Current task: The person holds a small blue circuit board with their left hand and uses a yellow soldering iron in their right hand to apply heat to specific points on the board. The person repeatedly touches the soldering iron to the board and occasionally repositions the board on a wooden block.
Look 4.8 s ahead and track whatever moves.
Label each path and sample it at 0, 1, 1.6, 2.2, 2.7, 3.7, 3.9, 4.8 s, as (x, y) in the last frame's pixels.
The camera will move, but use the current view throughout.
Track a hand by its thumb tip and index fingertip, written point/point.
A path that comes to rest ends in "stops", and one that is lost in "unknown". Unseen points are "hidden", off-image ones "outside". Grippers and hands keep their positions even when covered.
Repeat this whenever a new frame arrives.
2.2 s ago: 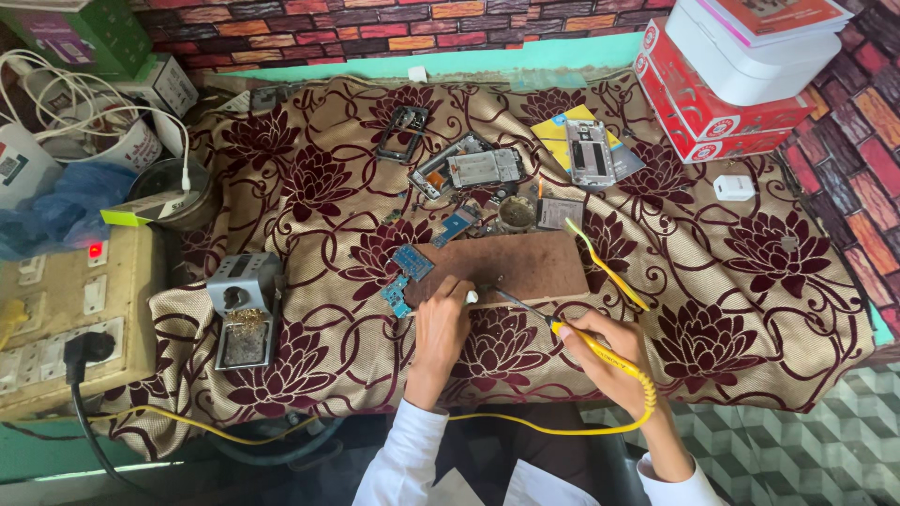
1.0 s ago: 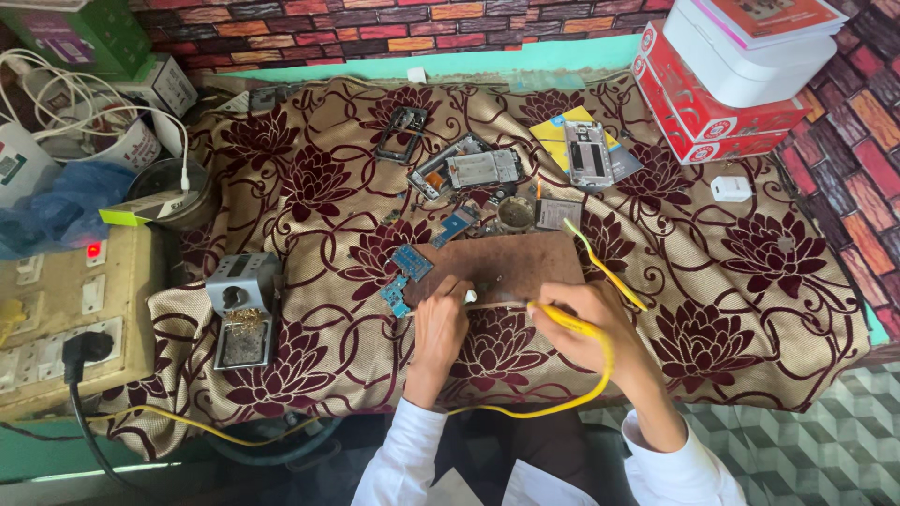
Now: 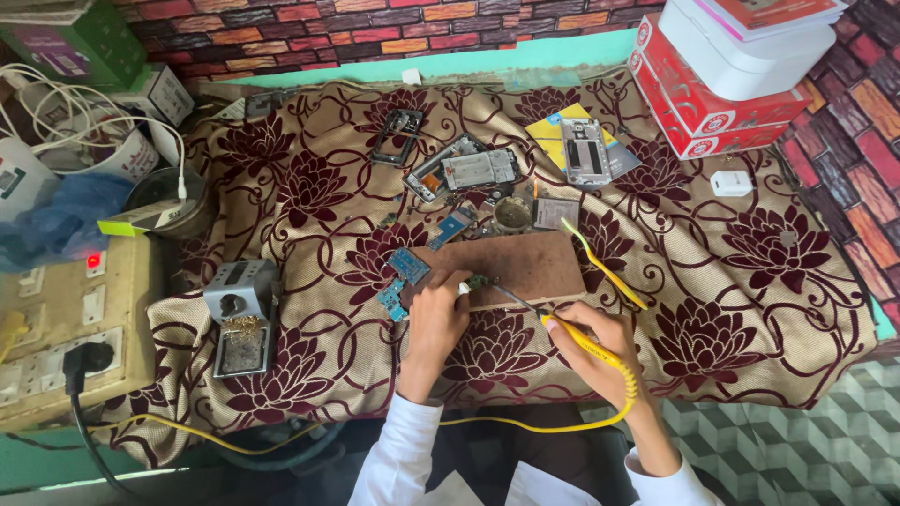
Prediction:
yellow soldering iron: (557, 326) (559, 330) (558, 334) (554, 335) (545, 348) (540, 354) (546, 351) (569, 323)
right hand: (551, 324)/(558, 324) (554, 330)/(560, 330) (553, 337)/(560, 336) (551, 336)/(556, 333) (535, 349)/(545, 351) (536, 352)/(542, 350) (542, 352)/(546, 353) (565, 325)/(568, 335)

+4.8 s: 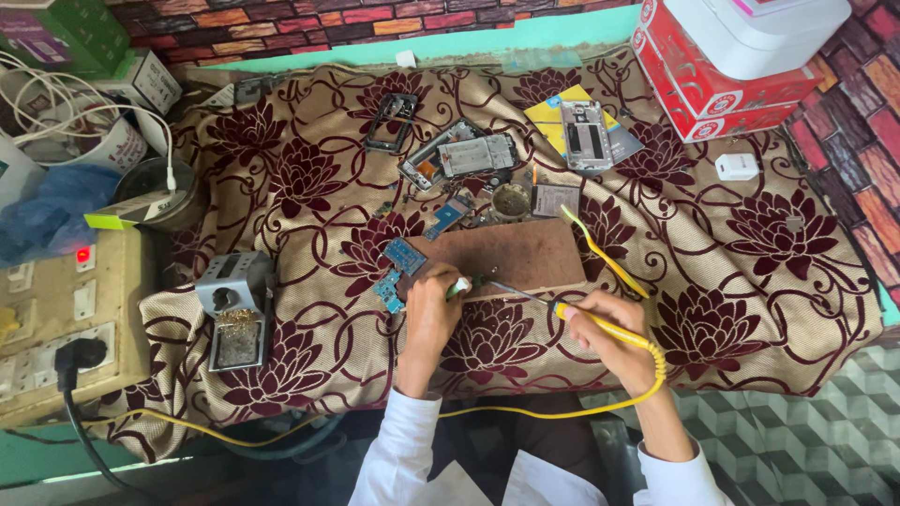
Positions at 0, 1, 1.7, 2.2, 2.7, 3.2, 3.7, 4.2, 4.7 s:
yellow soldering iron: (572, 313) (573, 313) (587, 329) (564, 329) (549, 329) (544, 327) (546, 329) (551, 327) (554, 317)
green screwdriver with white cap: (458, 287) (458, 285) (466, 282) (461, 274) (461, 282) (439, 276) (429, 270) (446, 277) (446, 273)
left hand: (457, 291)/(466, 279) (458, 291)/(466, 278) (460, 286)/(469, 274) (464, 275)/(461, 268) (474, 281)/(465, 277) (454, 268)/(445, 279) (415, 255)/(432, 277) (433, 262)/(452, 284) (432, 253)/(445, 276)
right hand: (568, 315)/(572, 325) (572, 315)/(574, 325) (589, 332)/(588, 337) (561, 328)/(564, 330) (544, 328)/(548, 329) (537, 327)/(543, 334) (536, 327)/(547, 336) (540, 327)/(550, 334) (547, 312)/(558, 328)

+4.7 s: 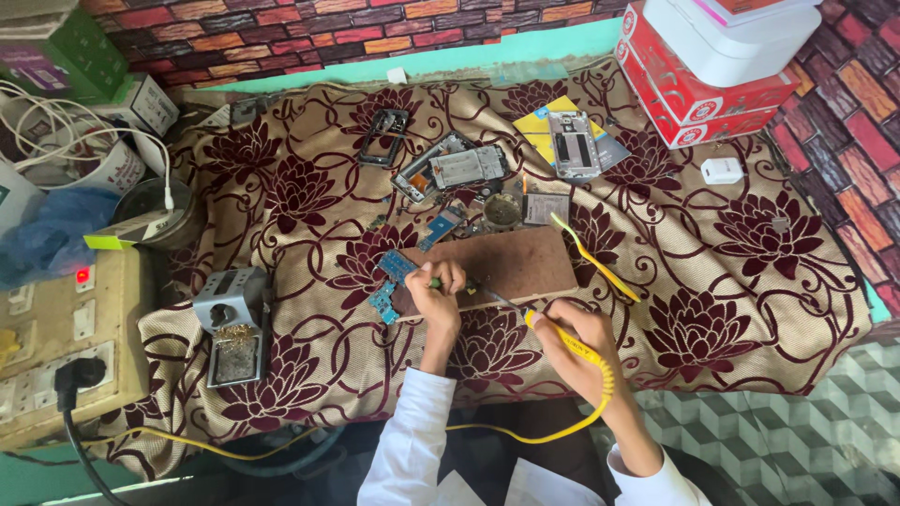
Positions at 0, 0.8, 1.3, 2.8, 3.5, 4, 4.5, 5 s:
yellow soldering iron: (543, 325) (543, 329) (541, 328) (571, 301) (545, 226) (550, 234) (556, 237) (542, 325)
right hand: (536, 320)/(547, 335) (536, 325)/(549, 341) (532, 324)/(545, 340) (570, 297)/(569, 309) (538, 216)/(546, 230) (549, 228)/(554, 242) (556, 231)/(559, 249) (539, 318)/(542, 333)

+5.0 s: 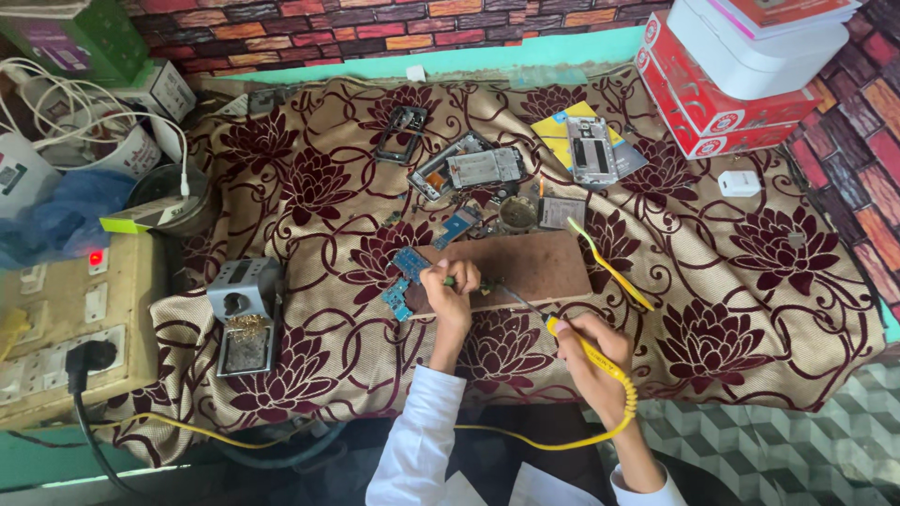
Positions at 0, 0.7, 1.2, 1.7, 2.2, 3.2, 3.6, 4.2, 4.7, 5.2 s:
yellow soldering iron: (562, 332) (553, 341) (545, 344) (543, 343) (551, 340) (549, 343) (553, 341) (550, 343) stops
right hand: (561, 325)/(562, 340) (551, 337)/(558, 356) (537, 339)/(552, 360) (533, 341)/(541, 350) (548, 331)/(560, 353) (542, 336)/(555, 356) (551, 332)/(563, 356) (546, 334)/(561, 360) (533, 342)/(543, 354) (539, 345)/(546, 356)

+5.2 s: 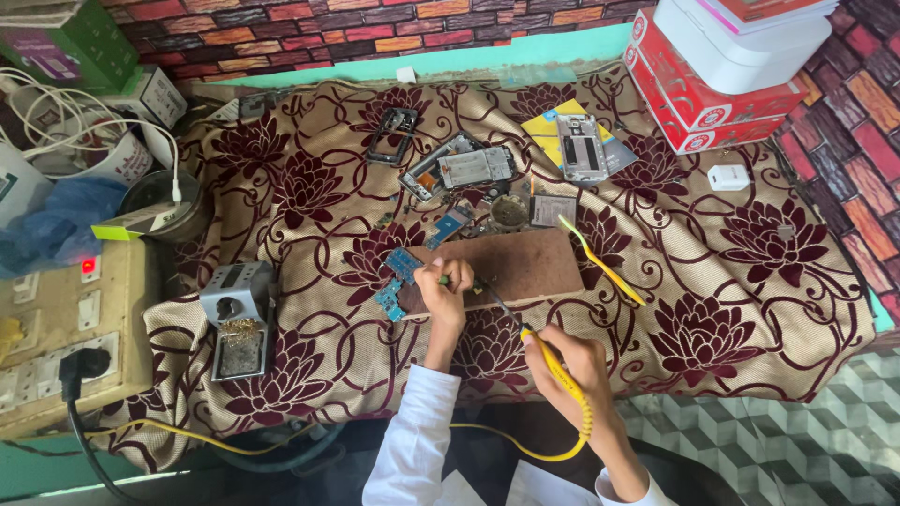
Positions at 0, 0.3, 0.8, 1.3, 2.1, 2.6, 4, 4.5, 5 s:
right hand: (528, 341)/(536, 352) (522, 345)/(534, 352) (525, 340)/(534, 348) (535, 333)/(548, 352) (529, 335)/(543, 355) (526, 342)/(537, 359) (545, 347)/(552, 327) (539, 356)/(544, 332) (546, 334)/(544, 349)

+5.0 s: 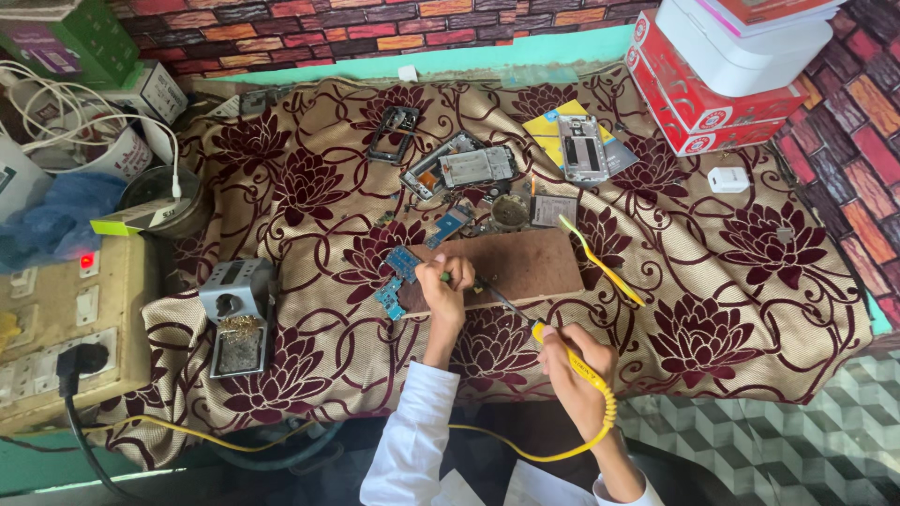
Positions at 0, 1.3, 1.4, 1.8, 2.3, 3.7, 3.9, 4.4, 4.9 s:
yellow soldering iron: (548, 339) (541, 338) (534, 339) (543, 312) (536, 329) (555, 336) (549, 336) (543, 323) (549, 319)
right hand: (548, 333)/(545, 348) (531, 336)/(539, 348) (525, 341)/(533, 345) (532, 299)/(550, 319) (521, 324)/(539, 340) (553, 332)/(551, 336) (546, 334)/(547, 336) (531, 326)/(541, 330) (541, 319)/(548, 329)

